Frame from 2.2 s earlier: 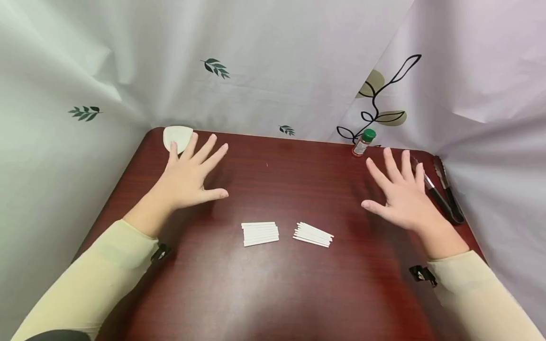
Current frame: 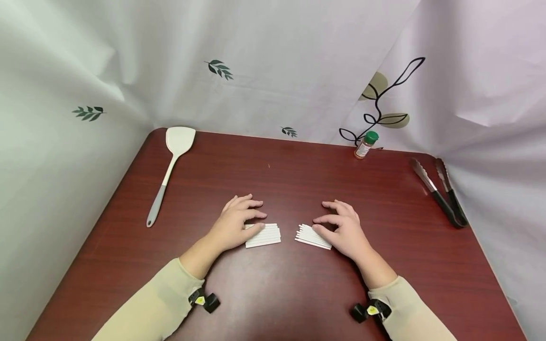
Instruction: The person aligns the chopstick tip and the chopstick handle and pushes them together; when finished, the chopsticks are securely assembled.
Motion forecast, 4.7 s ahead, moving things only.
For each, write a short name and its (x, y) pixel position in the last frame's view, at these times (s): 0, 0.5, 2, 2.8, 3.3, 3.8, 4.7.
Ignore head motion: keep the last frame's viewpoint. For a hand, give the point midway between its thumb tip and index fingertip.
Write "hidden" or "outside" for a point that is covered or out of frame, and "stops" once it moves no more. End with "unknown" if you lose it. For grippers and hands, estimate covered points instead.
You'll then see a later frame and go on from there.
white chopstick handle: (263, 224) (263, 224) (257, 213) (262, 204) (275, 206) (275, 208) (274, 212)
white chopstick tip: (312, 228) (312, 228) (322, 216) (318, 208) (304, 207) (304, 210) (302, 214)
left hand: (260, 224) (260, 230) (257, 215) (265, 207) (279, 208) (279, 211) (280, 216)
right hand: (311, 228) (309, 233) (315, 216) (307, 208) (293, 210) (294, 213) (291, 217)

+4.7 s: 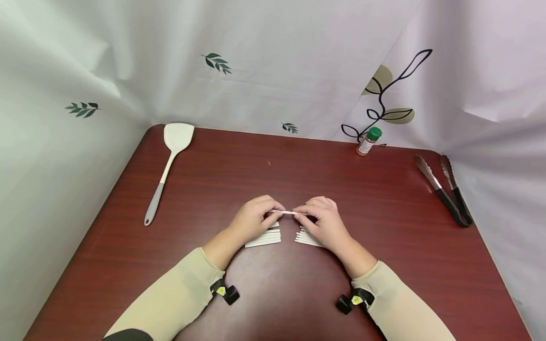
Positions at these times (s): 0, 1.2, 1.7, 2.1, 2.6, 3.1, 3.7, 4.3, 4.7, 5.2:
white chopstick handle: (274, 211) (277, 212) (277, 213) (277, 214) (280, 215) (286, 223) (278, 222) (259, 201) (250, 198) (247, 197)
white chopstick tip: (302, 214) (303, 214) (302, 214) (302, 214) (309, 205) (309, 199) (292, 193) (270, 172) (260, 176) (251, 172)
left hand: (279, 215) (282, 215) (284, 216) (283, 216) (283, 218) (284, 231) (273, 231) (254, 215) (245, 209) (245, 209)
right hand: (291, 216) (292, 217) (292, 217) (293, 217) (309, 205) (310, 197) (291, 187) (264, 178) (256, 175) (246, 171)

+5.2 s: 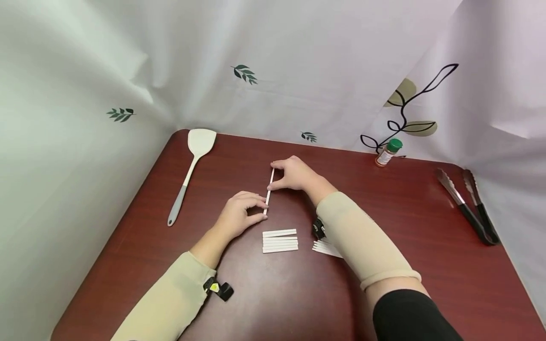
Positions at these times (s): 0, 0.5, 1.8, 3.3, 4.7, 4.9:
left hand: (264, 214) (264, 213) (268, 209) (281, 236) stops
right hand: (266, 177) (263, 179) (319, 186) (325, 242) (324, 239) (327, 235)

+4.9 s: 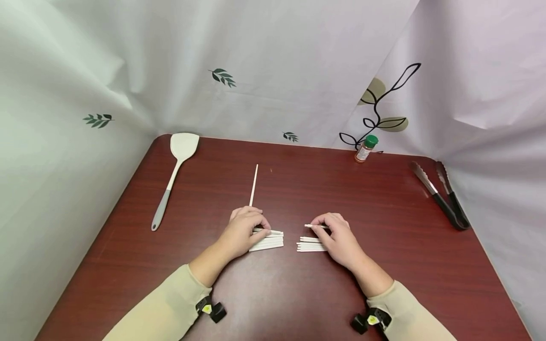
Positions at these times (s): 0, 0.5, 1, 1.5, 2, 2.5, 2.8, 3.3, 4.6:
white chopstick handle: (267, 231) (266, 221) (272, 226) (273, 230) (273, 231) (274, 234) (274, 233) (275, 233) (290, 234)
white chopstick tip: (318, 226) (314, 225) (303, 227) (301, 231) (300, 232) (299, 234) (298, 234) (299, 234) (312, 214)
left hand: (265, 234) (265, 224) (273, 229) (276, 233) (276, 234) (278, 236) (277, 237) (278, 237) (286, 246)
right hand: (309, 230) (303, 225) (292, 229) (292, 232) (290, 234) (289, 236) (288, 236) (288, 236) (312, 210)

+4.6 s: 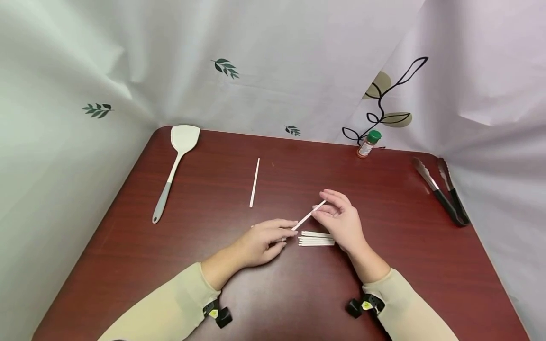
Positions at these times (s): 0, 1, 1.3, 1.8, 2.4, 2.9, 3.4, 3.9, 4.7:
white chopstick handle: (293, 229) (278, 213) (272, 207) (267, 200) (262, 195) stops
white chopstick tip: (315, 209) (291, 185) (281, 178) (269, 173) (264, 170) stops
left hand: (288, 241) (272, 221) (265, 217) (262, 212) (260, 208) (259, 207) (259, 207) (262, 208) (270, 219)
right hand: (314, 206) (285, 181) (275, 173) (268, 147) (261, 151) (263, 152) (264, 152) (270, 164) (309, 195)

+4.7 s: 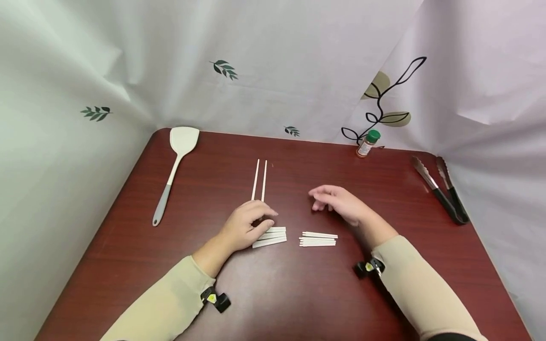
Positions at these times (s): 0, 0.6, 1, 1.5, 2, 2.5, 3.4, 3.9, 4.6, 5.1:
white chopstick handle: (273, 228) (273, 228) (273, 228) (273, 228) (269, 228) (269, 227) (267, 220) (265, 216) (276, 217) (280, 222)
white chopstick tip: (320, 234) (320, 234) (320, 234) (320, 234) (320, 234) (320, 236) (324, 227) (327, 219) (310, 219) (310, 221)
left hand: (271, 220) (270, 226) (264, 227) (264, 230) (264, 233) (264, 230) (262, 219) (265, 218) (276, 220) (280, 223)
right hand: (310, 196) (316, 223) (319, 232) (320, 237) (320, 239) (319, 241) (326, 229) (324, 221) (305, 221) (304, 224)

